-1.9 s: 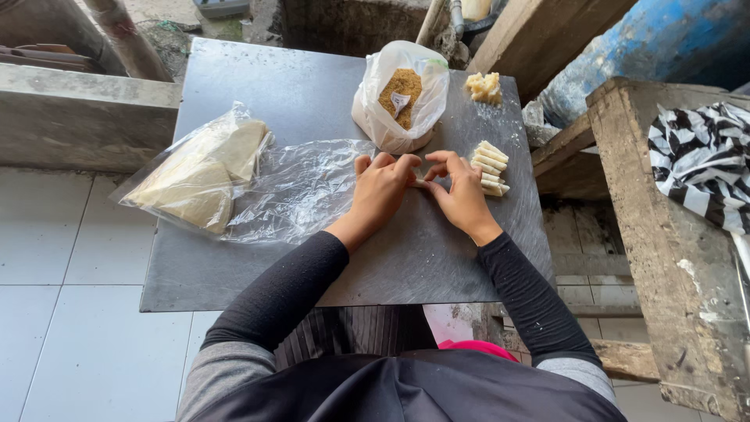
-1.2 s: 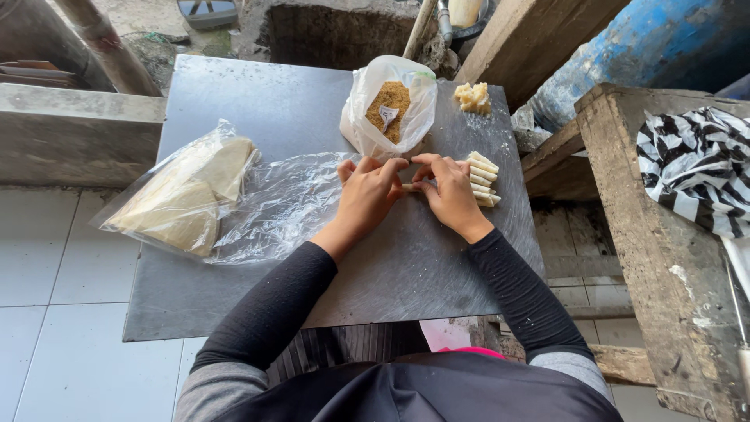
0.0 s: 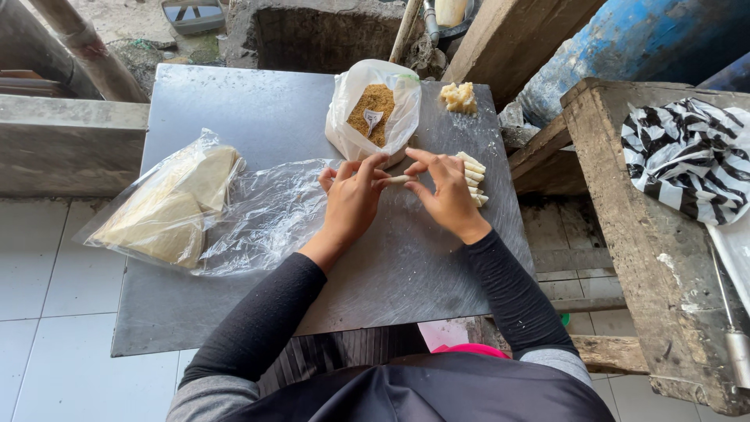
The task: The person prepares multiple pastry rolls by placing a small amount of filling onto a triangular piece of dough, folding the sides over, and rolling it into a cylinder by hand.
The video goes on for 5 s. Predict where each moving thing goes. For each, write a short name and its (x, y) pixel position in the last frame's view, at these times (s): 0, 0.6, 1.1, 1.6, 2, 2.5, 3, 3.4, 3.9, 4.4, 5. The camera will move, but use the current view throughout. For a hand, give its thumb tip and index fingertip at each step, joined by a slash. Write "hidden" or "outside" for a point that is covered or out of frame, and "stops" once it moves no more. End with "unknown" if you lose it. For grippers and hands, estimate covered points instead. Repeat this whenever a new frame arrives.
small pastry roll: (398, 179) (466, 181) (468, 196) stops
clear plastic bag of dough wrappers: (178, 211) (178, 211) (178, 211) (178, 211) (178, 211) (204, 213) (225, 221) (243, 187) (242, 174) (247, 185) (202, 201)
small stack of triangular dough wrappers: hidden hidden hidden hidden hidden hidden hidden hidden hidden (243, 201) (475, 305)
left hand: (386, 180)/(386, 156) (392, 184)/(390, 156) (393, 195)/(397, 172) (330, 242)/(306, 204) (291, 261)/(282, 246) (309, 293)/(305, 286) (307, 301)/(298, 293) (197, 196)/(169, 176) (203, 182)/(179, 163) (197, 188)/(171, 169) (320, 259)/(317, 202)
right hand: (406, 186)/(409, 152) (473, 193)/(472, 167) (455, 223)/(449, 206) (443, 215)/(441, 192) (398, 222)/(390, 211) (324, 246)/(308, 240) (274, 241)/(265, 197) (257, 200)/(239, 183) (253, 184)/(236, 165) (279, 201)/(264, 183) (503, 301)/(501, 280)

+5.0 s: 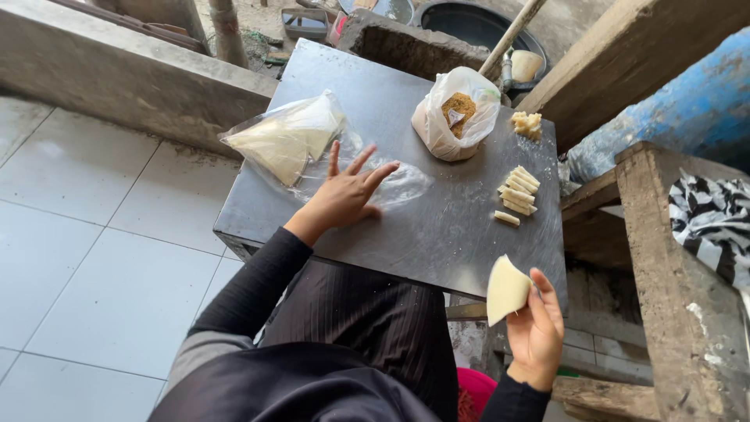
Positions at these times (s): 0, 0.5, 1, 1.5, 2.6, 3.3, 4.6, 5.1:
small stack of triangular dough wrappers: (506, 290) (510, 306) (501, 296) (387, 215) (353, 190) (390, 162) (331, 163) (340, 162)
thin dough wrapper for a pastry roll: hidden hidden hidden hidden hidden hidden (335, 161) (435, 147)
left hand: (378, 213)/(392, 162) (311, 181)/(320, 154) (295, 176)/(277, 149) (311, 166)/(293, 131) (334, 180)/(306, 144) (339, 176)/(320, 153) (335, 199)/(314, 164) (364, 220)/(345, 193)
right hand: (535, 290)/(536, 271) (541, 305)/(544, 293) (529, 297)/(530, 284) (413, 191)/(402, 178) (359, 170)/(378, 134) (405, 152)/(402, 127) (350, 152)/(350, 125) (454, 144)/(459, 129)

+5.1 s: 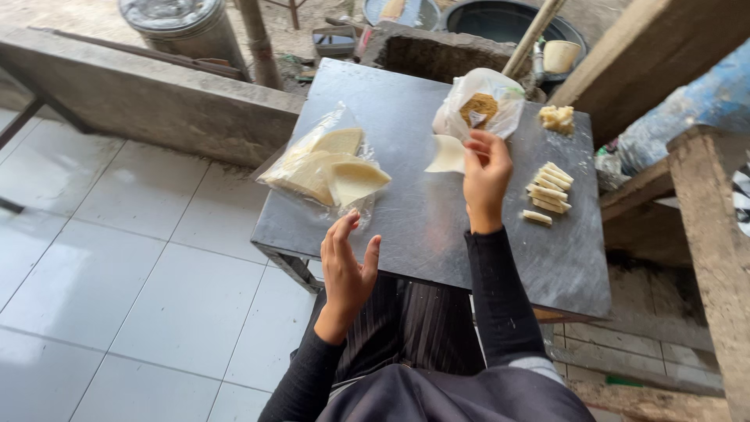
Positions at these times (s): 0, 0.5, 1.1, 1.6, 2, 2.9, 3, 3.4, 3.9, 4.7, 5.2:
thin dough wrapper for a pastry roll: (448, 155) (469, 240) (470, 227) stops
left hand: (375, 239)/(353, 215) (447, 276)/(447, 238) (448, 251)/(451, 219) (453, 254)/(463, 227) stops
right hand: (466, 151)/(469, 136) (499, 259)/(499, 237) (589, 172)/(578, 139) (571, 144)/(564, 124) (577, 150)/(556, 132) (496, 223)/(471, 206) (492, 216)/(473, 204) (502, 208)/(475, 193) (483, 220)/(468, 204) (490, 208)/(482, 196) (499, 208)/(479, 195)

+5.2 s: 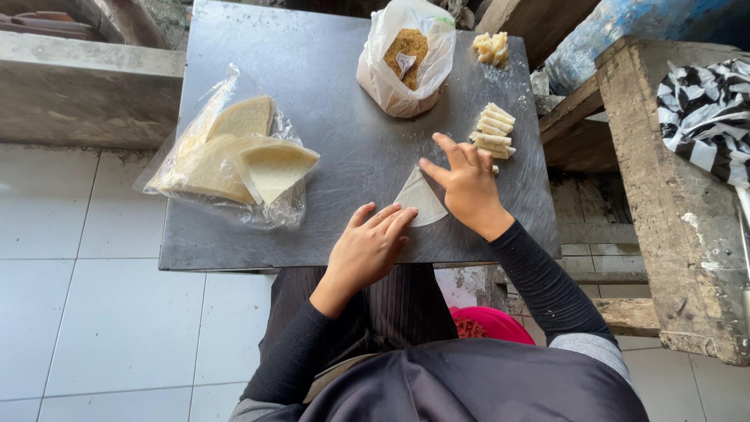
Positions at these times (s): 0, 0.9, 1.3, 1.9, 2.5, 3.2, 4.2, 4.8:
small plastic scoop: (405, 62) (413, 46) (399, 65) (425, 70) (426, 203) hidden hidden hidden
left hand: (405, 237)/(411, 209) (401, 227)/(396, 198) (400, 227)/(395, 198) (393, 223)/(389, 195) (394, 221)/(387, 191) (394, 223)/(388, 192) (398, 222)/(382, 192) (401, 219)/(384, 189)
right hand: (445, 175)/(423, 164) (430, 47)/(435, 9) (415, 55)/(404, 15) (434, 71)/(456, 31) (442, 198)/(443, 159) (437, 204)/(418, 176) unknown

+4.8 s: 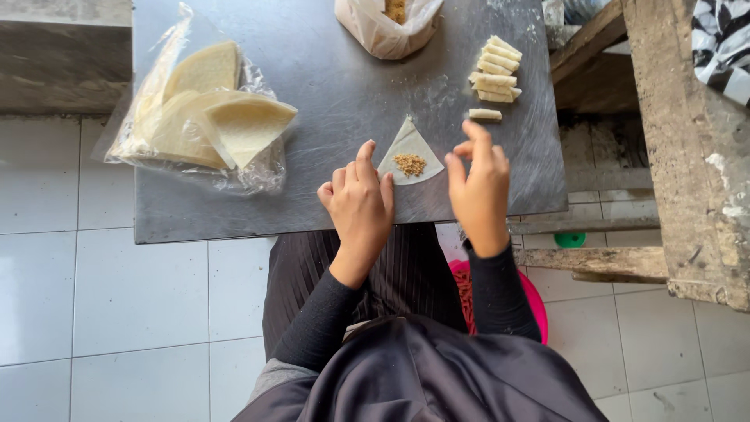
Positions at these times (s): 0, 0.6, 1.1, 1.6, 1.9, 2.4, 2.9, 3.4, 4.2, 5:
thin dough wrapper for a pastry roll: (409, 158) (415, 156) (415, 156) (414, 152) (412, 151) (410, 147) (411, 150) (409, 144) (411, 143) (408, 137)
left hand: (389, 176)/(368, 143) (403, 165)/(406, 137) (404, 167)/(408, 137) (410, 165)/(407, 131) (410, 171)/(408, 129) (406, 174)/(422, 152) (409, 164)/(405, 130) (407, 151)/(404, 122) (406, 156)/(408, 127) (404, 149)/(403, 121)
right hand: (449, 153)/(463, 120) (439, 166)/(458, 130) (433, 157)/(446, 127) (418, 158)/(430, 126) (416, 160)/(424, 125) (427, 177)/(429, 125) (415, 173)/(429, 120) (412, 147)/(403, 103) (415, 156)/(423, 100) (416, 149)/(423, 107)

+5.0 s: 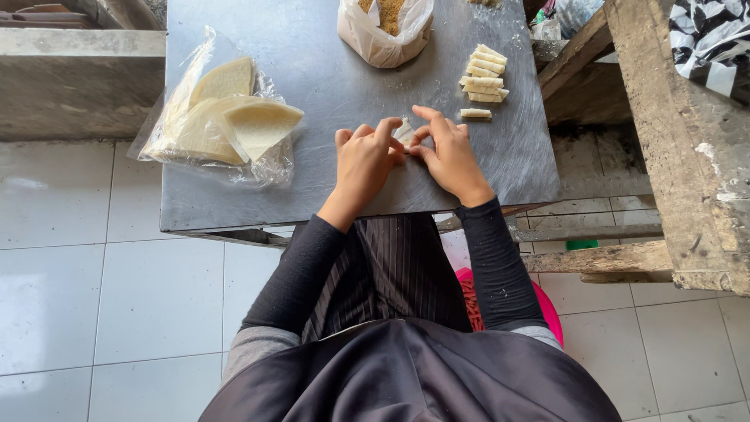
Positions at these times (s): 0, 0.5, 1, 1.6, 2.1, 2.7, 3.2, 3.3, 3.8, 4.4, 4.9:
thin triangular dough wrapper: hidden hidden hidden hidden hidden hidden hidden hidden (282, 124) (327, 105) (385, 145)
left hand: (401, 149)/(398, 123) (409, 141)/(387, 115) (404, 143)/(402, 122) (401, 142)/(399, 119) (402, 132)/(384, 104) (384, 124)/(368, 89) (238, 120)/(222, 100) (253, 128)/(233, 103) (273, 115)/(274, 93) (302, 94)/(287, 69) (396, 179)/(383, 146)
right hand: (412, 149)/(417, 109) (411, 141)/(420, 108) (411, 146)/(414, 110) (413, 142)/(425, 109) (410, 131)/(433, 95) (414, 139)/(415, 101) (484, 101)/(472, 78) (486, 103)/(472, 81) (484, 106)/(478, 82) (482, 106)/(484, 80) (470, 109)/(452, 88)

